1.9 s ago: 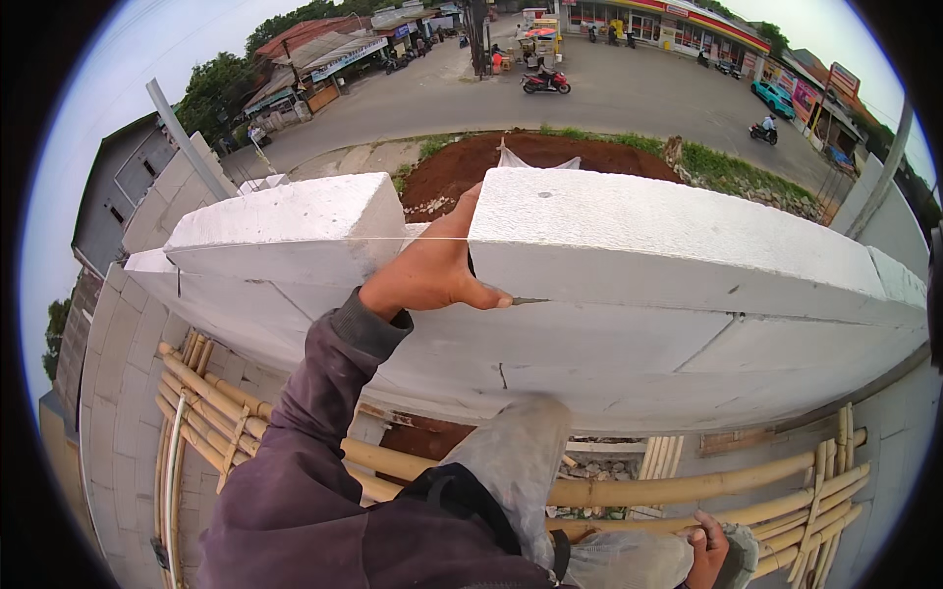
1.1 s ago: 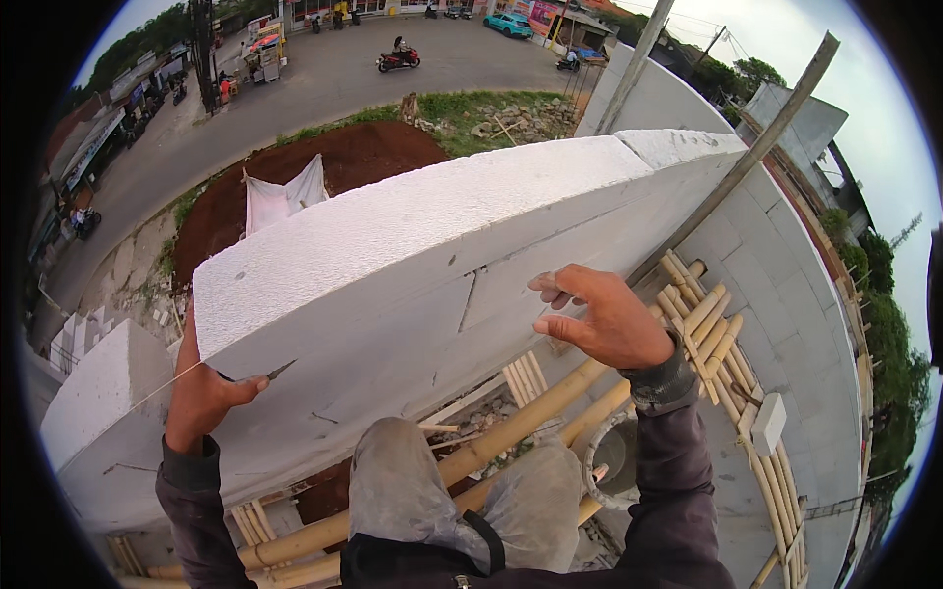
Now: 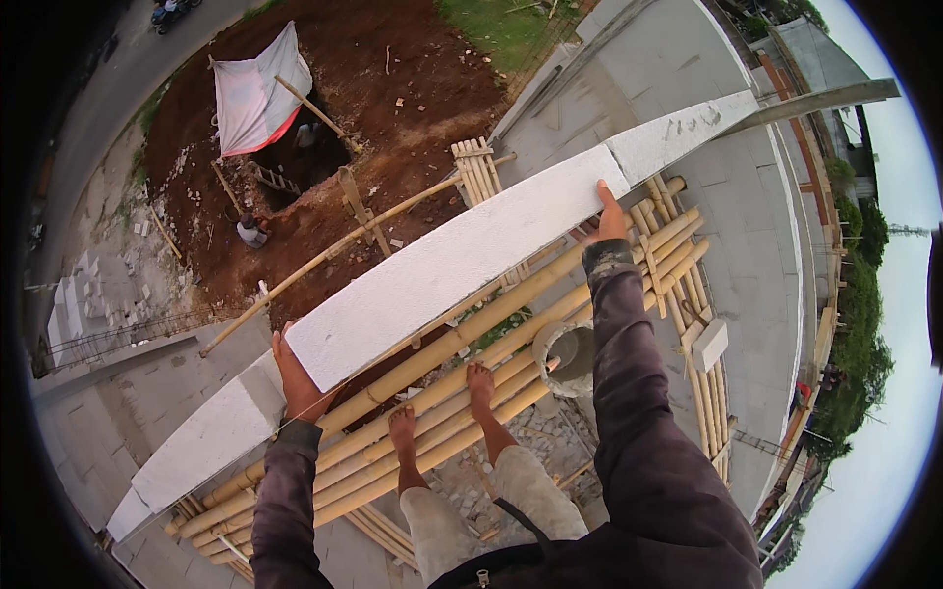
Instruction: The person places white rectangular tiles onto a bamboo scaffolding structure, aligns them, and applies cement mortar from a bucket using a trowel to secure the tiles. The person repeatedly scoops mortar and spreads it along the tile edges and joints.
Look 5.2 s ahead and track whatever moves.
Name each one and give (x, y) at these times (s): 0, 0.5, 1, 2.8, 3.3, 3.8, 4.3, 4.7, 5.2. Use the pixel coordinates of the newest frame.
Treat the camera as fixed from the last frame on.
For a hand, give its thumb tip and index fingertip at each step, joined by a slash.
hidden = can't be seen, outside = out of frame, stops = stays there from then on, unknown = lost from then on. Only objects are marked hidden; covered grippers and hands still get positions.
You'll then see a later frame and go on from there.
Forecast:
long white block: (457, 262) (456, 262) (458, 258) (456, 261) (446, 286) (446, 296) (446, 296) (444, 299) (449, 276)
left hand: (345, 369)/(290, 323) (345, 367)/(295, 329) (349, 368)/(298, 332) (335, 360)/(302, 331) (343, 378)/(303, 341) (346, 393)/(309, 355) (349, 394)/(305, 357) (347, 395)/(306, 357) (343, 372)/(300, 335)
right hand: (604, 179)/(592, 193) (596, 186)/(587, 189) (595, 181)/(585, 184) (594, 189)/(585, 191) (597, 201)/(591, 202) (610, 208)/(600, 208) (611, 209)/(600, 208) (611, 210)/(601, 208) (594, 198)/(585, 197)

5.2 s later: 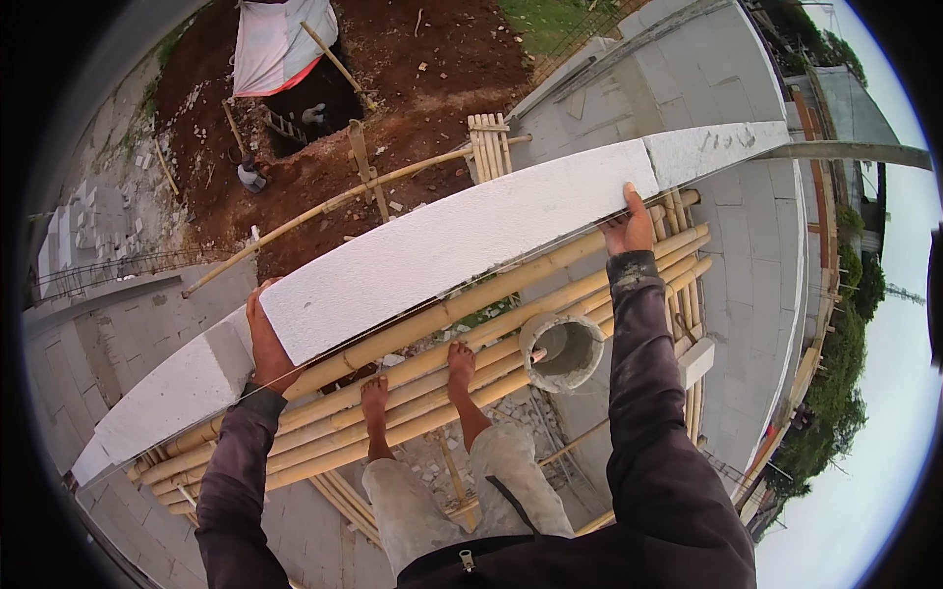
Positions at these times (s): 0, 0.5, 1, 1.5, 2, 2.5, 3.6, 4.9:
long white block: (457, 240) (459, 235) (461, 237) (461, 247) (465, 246) (464, 229) (449, 241) (542, 219)
left hand: (320, 329)/(277, 282) (316, 320)/(286, 283) (324, 324)/(279, 275) (318, 323)/(286, 280) (320, 328)/(291, 286) (329, 330)/(281, 278) (326, 348)/(283, 298) (310, 379)/(258, 347)
right hand: (630, 187)/(618, 184) (633, 184)/(619, 181) (648, 190)/(623, 203) (579, 310)/(571, 311) (617, 259)/(635, 242) (653, 196)/(637, 134) (655, 194)/(637, 143) (611, 365)/(609, 328)

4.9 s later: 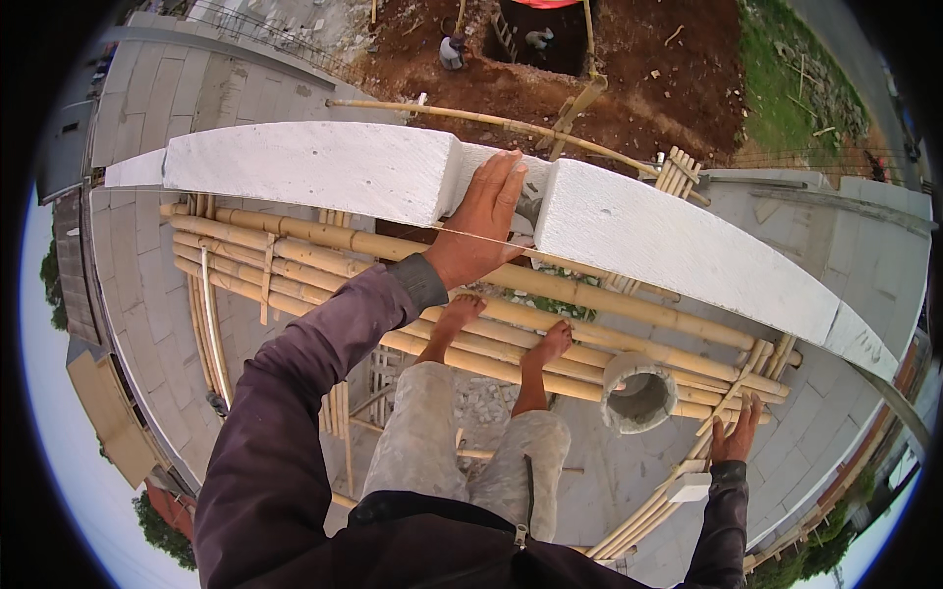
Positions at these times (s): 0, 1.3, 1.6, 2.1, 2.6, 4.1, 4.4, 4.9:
white block with ridged top: (309, 165) (309, 165) (309, 165) (284, 162) (336, 147) (358, 147) stops
left hand: (522, 241)/(524, 168) (249, 295)/(247, 279) (170, 261)/(159, 244) (160, 197)/(178, 183) (169, 176)/(188, 167) (236, 280)/(235, 267) (240, 294)/(239, 282) (164, 192)/(167, 163)
right hand: (720, 421)/(746, 392) (449, 344)/(454, 335) (389, 354)/(386, 331) (282, 209)/(251, 142) (339, 168)/(309, 105) (482, 258)/(514, 246) (486, 297)/(511, 282) (414, 300)/(419, 293)

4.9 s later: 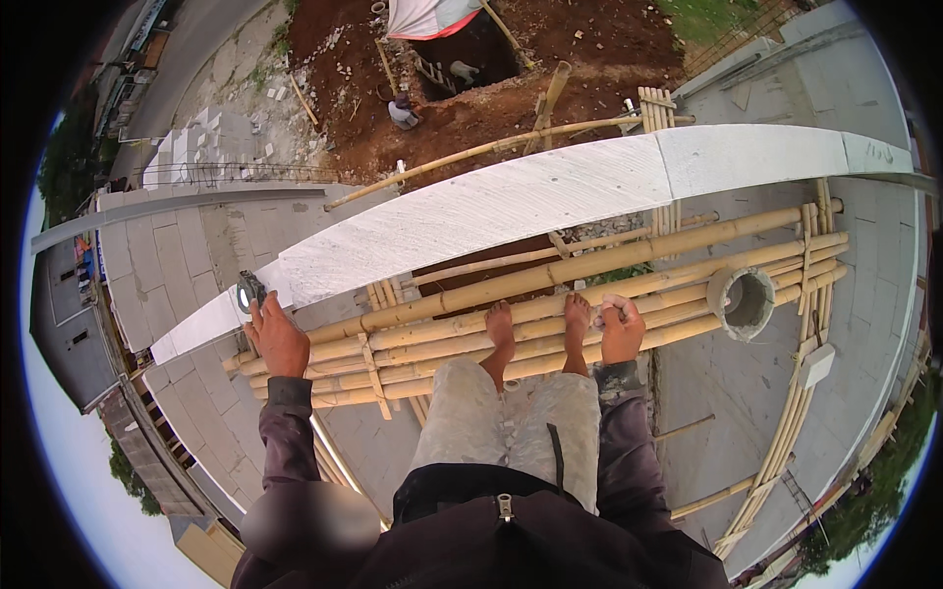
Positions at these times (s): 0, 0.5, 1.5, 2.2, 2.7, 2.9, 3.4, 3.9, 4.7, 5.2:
white block with ridged top: (479, 203) (479, 203) (479, 203) (490, 181) (491, 100) (487, 93) (631, 291) (653, 284) (650, 282) (621, 251)
mortar bucket: (741, 300) (741, 300) (741, 300) (741, 300) (741, 300) (741, 300) (741, 300) (741, 300) (759, 289) (776, 331)
left hand: (287, 326)/(278, 295) (320, 300)/(302, 257) (329, 217)/(331, 195) (477, 241)/(495, 159) (439, 213)/(471, 102) (433, 322)/(467, 111) (663, 333)/(701, 290) (678, 304)/(704, 298) (688, 305)/(706, 290) (747, 327)/(731, 291)
right hand: (607, 305)/(605, 299) (589, 291)/(587, 288) (659, 200)/(649, 213) (657, 225)/(653, 226) (649, 202)/(643, 203) (662, 204)/(648, 201) (679, 348)/(675, 347) (750, 322)/(743, 322) (738, 330)/(734, 325) (746, 387)/(745, 377)

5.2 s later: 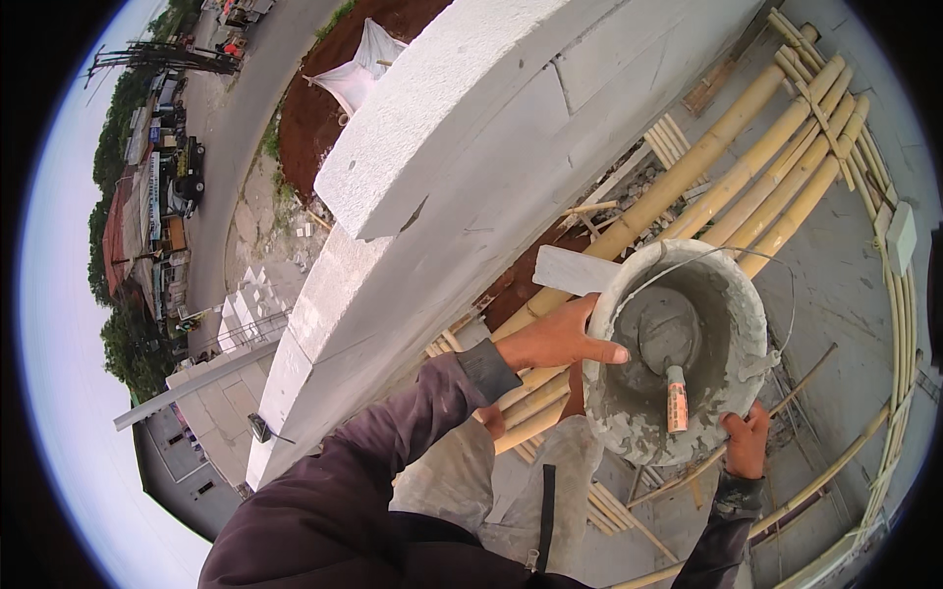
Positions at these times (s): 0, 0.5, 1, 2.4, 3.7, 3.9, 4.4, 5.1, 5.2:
mortar bucket: (678, 350) (450, 538) (276, 527) (245, 535) (387, 479) (387, 482) (371, 492) (360, 482) (361, 480)
trowel: (673, 375) (673, 375) (284, 517) (255, 560) (311, 327) (309, 351) (291, 413) (287, 400) (299, 389)
left hand: (624, 361)/(616, 296) (357, 533)/(381, 497) (252, 541)/(240, 501) (249, 571)/(225, 526) (375, 510)/(366, 482) (377, 515)/(370, 488) (367, 523)/(361, 503) (360, 517)/(356, 498) (359, 514)/(356, 495)
right hand: (728, 417)/(728, 399) outside/(558, 569) (307, 546)/(294, 537) outside (342, 365)/(333, 345) (337, 386)/(328, 368) (310, 434)/(300, 423) (309, 424)/(299, 412) (322, 416)/(312, 403)

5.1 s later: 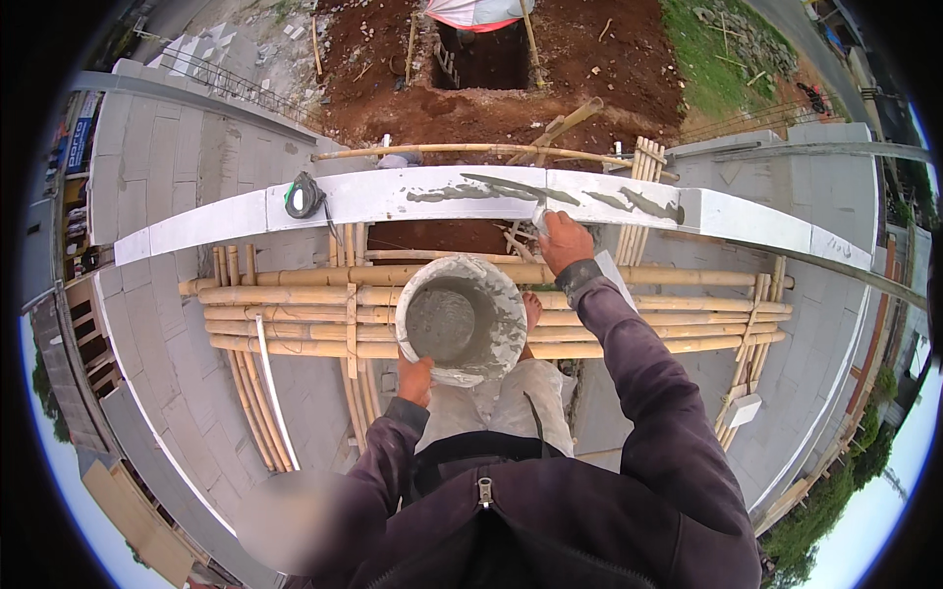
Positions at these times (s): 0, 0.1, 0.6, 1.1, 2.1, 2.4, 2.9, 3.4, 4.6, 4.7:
mortar bucket: (460, 320) (464, 317) (507, 306) (562, 304) (574, 302) (572, 310) (589, 293) (598, 288) (582, 294) (584, 291)
trowel: (523, 194) (551, 201) (638, 201) (594, 300) (680, 266) (671, 240) (659, 296) (593, 285) (679, 283) (652, 293)
left hand: (430, 363)/(413, 336) (433, 359)/(416, 333) (472, 346)/(458, 316) (533, 342)/(507, 300) (544, 335)/(522, 294) (545, 342)/(526, 304) (562, 321)/(545, 284) (579, 321)/(567, 276) (558, 319)/(540, 284) (560, 313)/(542, 278)
right hand: (540, 238)/(547, 221) (565, 243)/(572, 227) (638, 241)/(648, 229) (612, 337)/(617, 328) (692, 299)/(697, 295) (695, 257)/(694, 258) (680, 324)/(676, 325) (601, 307)/(600, 301) (693, 306)/(690, 308) (672, 323)/(674, 318)

